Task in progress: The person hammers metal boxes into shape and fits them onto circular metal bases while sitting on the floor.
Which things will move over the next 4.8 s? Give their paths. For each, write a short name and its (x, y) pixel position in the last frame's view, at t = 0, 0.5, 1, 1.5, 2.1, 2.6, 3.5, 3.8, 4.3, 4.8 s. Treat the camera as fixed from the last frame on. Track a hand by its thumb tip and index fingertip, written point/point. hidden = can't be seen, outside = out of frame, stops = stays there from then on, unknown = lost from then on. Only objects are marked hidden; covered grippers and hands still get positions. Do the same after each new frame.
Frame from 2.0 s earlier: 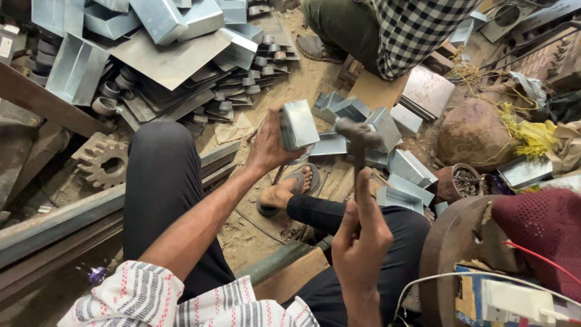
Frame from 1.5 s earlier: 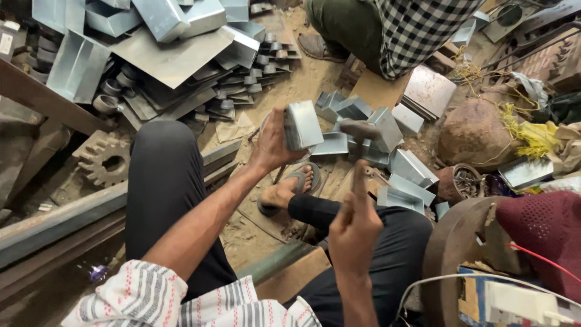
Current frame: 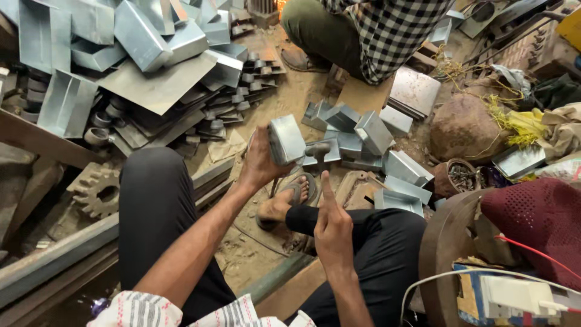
rectangular galvanized metal box: (286, 141) (285, 139) (287, 149) (289, 152) (299, 143) (291, 139) (284, 148) (284, 146) (281, 146) (278, 146)
ball-peen hammer: (323, 175) (339, 174) (340, 192) (336, 196) (338, 156) (321, 153) (309, 161) (325, 155) (329, 196) (335, 198)
left hand: (295, 162)/(273, 123) (294, 162)/(272, 124) (300, 156)/(276, 123) (300, 151)/(276, 123) (300, 176)/(289, 116) (295, 172)/(281, 116) (302, 143)/(282, 131) (299, 141)/(281, 130) stops
right hand: (330, 201)/(337, 167) (334, 201)/(347, 175) (331, 207)/(342, 191) (331, 206)/(336, 195) (325, 154)/(319, 152) (309, 153)/(305, 157) (298, 162)/(299, 164) (324, 165)/(316, 166) (331, 206)/(338, 192) (330, 208)/(337, 196)

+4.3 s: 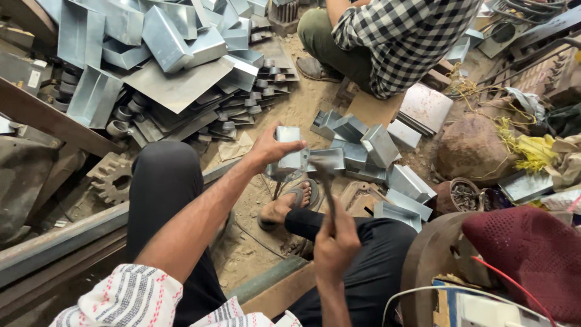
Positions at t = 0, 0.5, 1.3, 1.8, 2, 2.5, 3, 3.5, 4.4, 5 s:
ball-peen hammer: (329, 200) (334, 202) (346, 181) (345, 146) (392, 155) (333, 180) (311, 173) (317, 175) (340, 199) (323, 197)
left hand: (305, 146)/(290, 136) (302, 145)/(287, 133) (288, 175)/(278, 126) (288, 176)/(282, 131) (289, 175)/(282, 128) (290, 177)/(284, 130) (285, 179)/(283, 129) (296, 166)/(289, 133) (303, 154)/(288, 140) (304, 153)/(290, 137)
right hand: (330, 209)/(337, 196) (329, 211)/(336, 200) (344, 192)/(339, 192) (335, 157)/(337, 162) (377, 164)/(368, 169) (331, 190)/(331, 196) (300, 172)/(300, 169) (302, 171)/(303, 175) (337, 210)/(344, 196) (327, 208)/(331, 199)

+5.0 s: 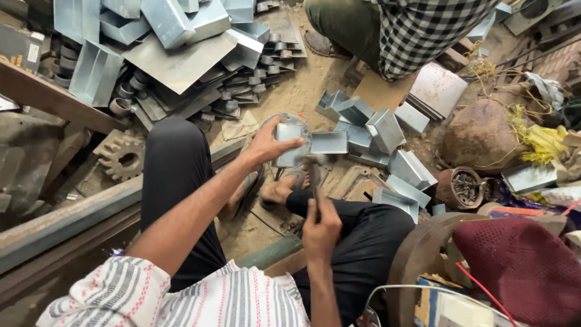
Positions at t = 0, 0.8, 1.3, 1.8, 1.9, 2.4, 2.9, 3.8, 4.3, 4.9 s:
rectangular galvanized metal box: (289, 145) (273, 150) (281, 117) (277, 120) (277, 118) (278, 118) (279, 124) (288, 155) (288, 166) (282, 161)
ball-peen hammer: (316, 187) (299, 160) (319, 171) (297, 162) (298, 159) (290, 150) (294, 157) (317, 172) (321, 178) (310, 174)
left hand: (301, 142)/(288, 123) (254, 114)/(283, 131) (269, 140)/(276, 77) (262, 142)/(285, 97) (262, 141)/(286, 95) (258, 142)/(282, 96) (261, 146)/(284, 104) (274, 164)/(282, 127) (275, 159)/(295, 147) (284, 126)/(281, 128)
right hand: (319, 199)/(324, 190) (278, 169)/(291, 160) (322, 174)/(319, 177) (297, 170)/(302, 159) (299, 173)/(304, 150) (290, 158)/(288, 131) (294, 161)/(297, 142) (317, 160)/(313, 163) (311, 166)/(319, 164) (292, 168)/(304, 166)

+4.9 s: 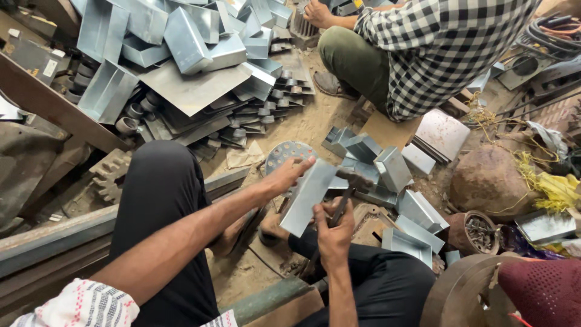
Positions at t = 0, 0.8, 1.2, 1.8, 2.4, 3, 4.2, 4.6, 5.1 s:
rectangular galvanized metal box: (307, 197) (291, 210) (301, 212) (315, 193) (294, 166) (289, 156) (304, 160) (307, 156) (309, 154)
ball-peen hammer: (338, 213) (340, 213) (344, 216) (352, 219) (324, 217) (314, 197) (290, 199) (287, 197) (306, 192)
left hand: (312, 161)/(304, 162) (320, 190)/(316, 175) (323, 199)/(318, 175) (319, 192)/(321, 154) (294, 149)/(303, 165) (298, 154)/(296, 133) (317, 166)/(305, 147) (318, 166)/(302, 151) (315, 149)/(306, 148)
right hand: (318, 205)/(331, 203) (327, 198)/(338, 200) (332, 199)/(345, 203) (338, 207)/(351, 209) (304, 217)/(311, 213) (318, 215)/(320, 190) (295, 210)/(291, 185) (293, 216)/(286, 190) (305, 204)/(305, 180)

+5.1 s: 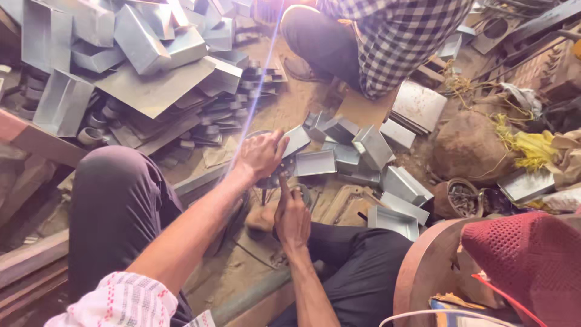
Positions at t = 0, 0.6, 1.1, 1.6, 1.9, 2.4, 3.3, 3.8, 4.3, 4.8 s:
rectangular galvanized metal box: (282, 147) (284, 147) (282, 147) (283, 144) (283, 148) (284, 148) (269, 171) (277, 170) (276, 176) (293, 167)
ball-peen hammer: (283, 186) (277, 190) (280, 193) (288, 191) (271, 199) (276, 193) (315, 191) (315, 186) (312, 188) (309, 201)
left hand: (287, 141)/(279, 141) (286, 136)/(278, 141) (286, 136)/(275, 142) (280, 130)/(275, 141) (281, 132)/(277, 142) (282, 132)/(277, 144) (268, 156)/(264, 162) (273, 159)/(274, 152) (268, 155)/(270, 168) (262, 152)/(279, 143)
right hand: (284, 198)/(281, 174) (278, 198)/(278, 178) (277, 198)/(276, 196) (279, 198)/(294, 185) (265, 203)/(268, 200) (270, 201)/(272, 196) (304, 176)/(302, 184) (301, 180)/(308, 184) (304, 179)/(302, 184) (318, 175)/(306, 185)

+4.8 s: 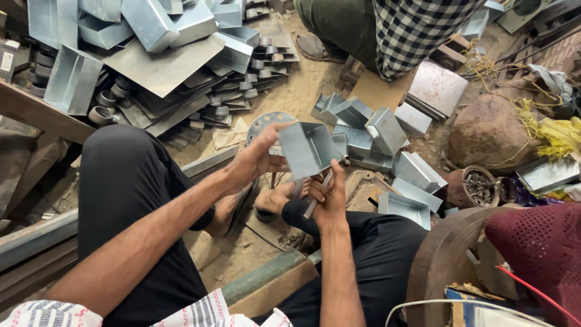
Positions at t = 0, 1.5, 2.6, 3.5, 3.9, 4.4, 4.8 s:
rectangular galvanized metal box: (309, 150) (269, 171) (273, 168) (277, 164) (277, 136) (276, 144) (278, 138)
ball-peen hammer: (323, 186) (324, 167) (298, 157) (328, 187) (315, 201) (294, 193) (333, 205)
left hand: (278, 132)/(295, 125) (275, 148)/(264, 142) (273, 152)/(274, 153) (278, 151)/(274, 155) (284, 163)/(255, 123) stops
right hand: (334, 160)/(322, 169) (319, 170)/(321, 159) (297, 176)/(294, 142) (323, 199)/(330, 169) (317, 219)/(322, 187) (304, 210)/(307, 181) (321, 218)/(335, 192)

